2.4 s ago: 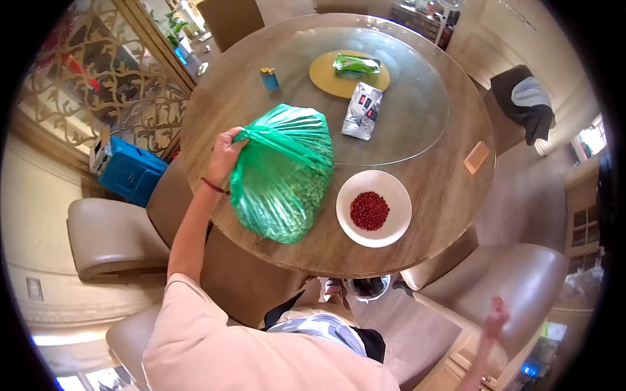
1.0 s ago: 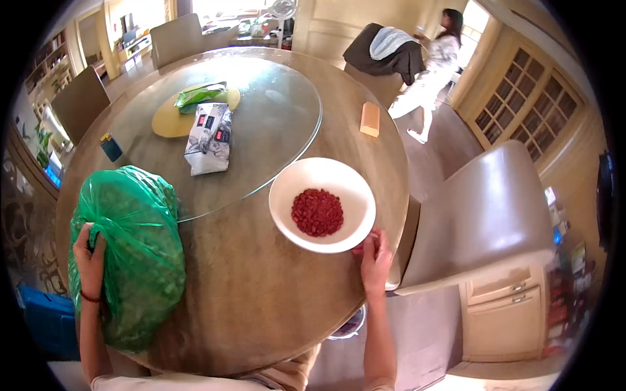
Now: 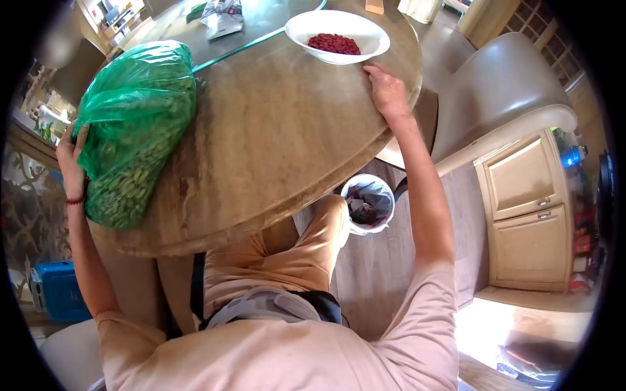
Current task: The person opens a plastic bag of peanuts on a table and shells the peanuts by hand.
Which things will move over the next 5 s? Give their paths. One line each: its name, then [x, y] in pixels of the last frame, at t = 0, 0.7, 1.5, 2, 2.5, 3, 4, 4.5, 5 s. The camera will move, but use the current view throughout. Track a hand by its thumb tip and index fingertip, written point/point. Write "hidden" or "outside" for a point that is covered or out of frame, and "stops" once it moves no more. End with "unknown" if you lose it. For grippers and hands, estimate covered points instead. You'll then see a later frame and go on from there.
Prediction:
green plastic bag of peanuts: [137, 129] [120, 145] [96, 156] [95, 151] [103, 147] [96, 156] [107, 147] [111, 144] [126, 134]
peanut in its shell: hidden hidden hidden hidden hidden hidden hidden [148, 137] [165, 89]
left hand: [83, 126]/[82, 119] [51, 148]/[50, 143] [132, 243]/[127, 221] [117, 224]/[116, 207] [95, 215]/[92, 210] [110, 227]/[96, 209] [111, 204]/[104, 193] [121, 232]/[104, 221] [213, 182]/[219, 166]
right hand: [373, 77]/[364, 69] [377, 77]/[372, 70] [95, 121]/[97, 106] [115, 72]/[135, 76] [186, 39]/[190, 53] [237, 34]/[267, 1] [177, 115]/[182, 109] [164, 134]/[146, 133] [168, 88]/[160, 80]

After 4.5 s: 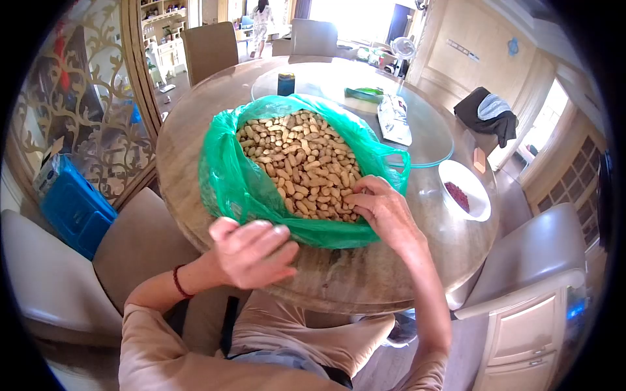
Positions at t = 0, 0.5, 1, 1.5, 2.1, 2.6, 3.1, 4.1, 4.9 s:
green plastic bag of peanuts: [301, 173] [299, 170] [278, 154] [263, 145] stops
peanut in its shell: [347, 200] [398, 186] [402, 202] [376, 202] [366, 198] [365, 204] [364, 200] [366, 197] hidden
left hand: [292, 263]/[290, 244] [374, 266]/[384, 257] [335, 215]/[339, 204] [318, 202]/[326, 191] [365, 198]/[365, 196] [363, 207]/[366, 206] [363, 201]/[365, 200] [359, 196]/[363, 194] [287, 142]/[292, 133]
right hand: [362, 209]/[351, 198] [401, 187]/[397, 175] [404, 204]/[406, 195] [376, 204]/[377, 195] [366, 203]/[369, 197] [360, 212]/[368, 201] [364, 208]/[369, 200] [371, 188]/[361, 191] [445, 237]/[444, 228]

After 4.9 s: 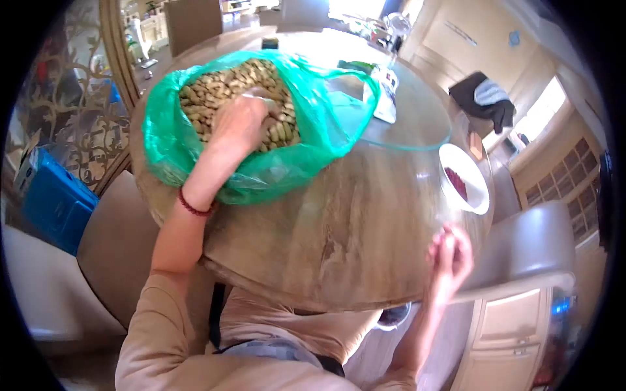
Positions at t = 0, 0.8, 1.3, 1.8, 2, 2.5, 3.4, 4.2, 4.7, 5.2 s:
peanut in its shell: hidden hidden [351, 175] hidden hidden hidden hidden [354, 210] [344, 198] [347, 192]
left hand: [269, 118]/[275, 107] [270, 135]/[270, 126] [343, 180]/[361, 155] [358, 234]/[371, 222] [350, 208]/[359, 197] [308, 144]/[323, 131] [324, 181]/[341, 165] [351, 215]/[361, 205] [342, 201]/[346, 197] [344, 197]/[350, 190]
right hand: [449, 236]/[447, 225] [451, 305]/[454, 300] [406, 169]/[402, 159] [342, 173]/[341, 139] [323, 181]/[311, 150] [337, 105]/[339, 95] [365, 109]/[366, 89] [385, 177]/[379, 170] [348, 210]/[342, 201] [348, 201]/[342, 196]

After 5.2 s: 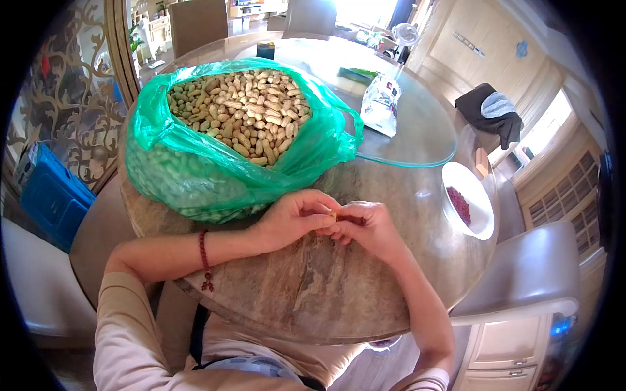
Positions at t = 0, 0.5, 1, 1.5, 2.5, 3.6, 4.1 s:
peanut in its shell: [334, 216] [331, 218] [330, 219] [333, 216] [335, 205] [336, 200] [344, 239]
left hand: [330, 222]/[337, 214] [329, 230]/[339, 210] [329, 227]/[336, 213] [330, 220]/[338, 203] [327, 214]/[336, 198] [325, 207]/[332, 197] [336, 244]/[341, 234]
right hand: [335, 226]/[329, 219] [339, 216]/[334, 213] [332, 217]/[326, 216] [337, 209]/[329, 213] [344, 202]/[328, 201] [365, 208]/[360, 200] [458, 181]/[457, 171]

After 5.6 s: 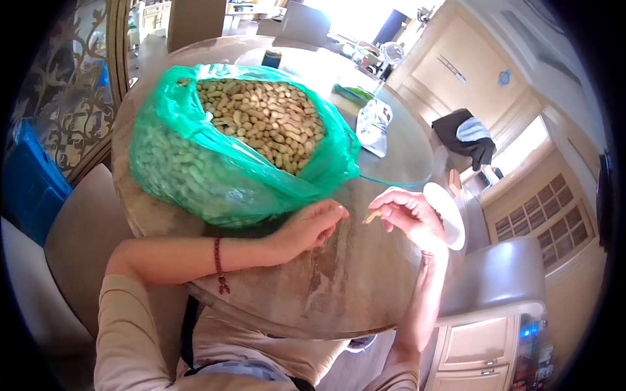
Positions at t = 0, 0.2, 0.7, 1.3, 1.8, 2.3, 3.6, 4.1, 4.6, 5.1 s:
peanut in its shell: [373, 216] [354, 226] [346, 219] [337, 225] [339, 219] [328, 229] hidden hidden hidden hidden
peanut in its shell: hidden hidden hidden hidden hidden hidden hidden hidden [290, 145] [347, 216]
left hand: [345, 215]/[347, 223] [353, 236]/[351, 227] [342, 227]/[343, 229] [338, 230]/[334, 234] [337, 217]/[337, 227] [342, 205]/[337, 222] [331, 244]/[328, 242] [331, 242]/[321, 244] [346, 236]/[336, 236] [340, 213]/[339, 224]
right hand: [382, 207]/[373, 204] [358, 224]/[353, 219] [347, 220]/[344, 217] [341, 220]/[338, 226] [350, 211]/[340, 215] [338, 221]/[336, 215] [261, 247]/[252, 214] [269, 158]/[257, 138] [295, 154]/[286, 135] [346, 222]/[348, 193]

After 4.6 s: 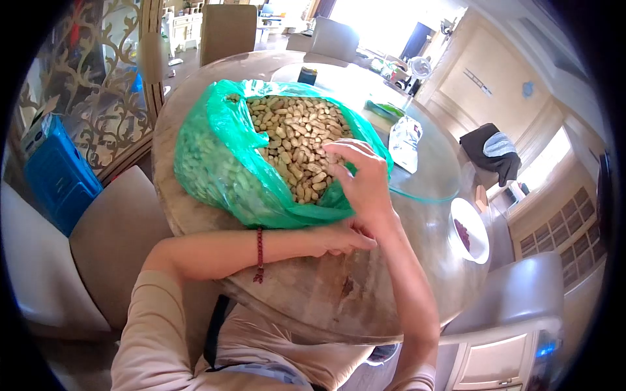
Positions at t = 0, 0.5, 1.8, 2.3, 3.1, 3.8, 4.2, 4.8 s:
peanut in its shell: [333, 158] [380, 226] [370, 240] [369, 237] [372, 235] [374, 229] [379, 224] [374, 228]
left hand: [379, 244]/[369, 244] [375, 223]/[372, 234] [372, 244]/[368, 242] [371, 241]/[368, 240] [371, 239]/[369, 237] [368, 223]/[368, 230] [369, 219]/[377, 225] [372, 226]/[379, 225]
right hand: [336, 167]/[329, 149] [379, 232]/[382, 205] [368, 242]/[364, 231] [371, 236]/[365, 231] [377, 235]/[372, 231] [381, 228]/[375, 223] [389, 225]/[382, 221] [381, 229]/[375, 227]

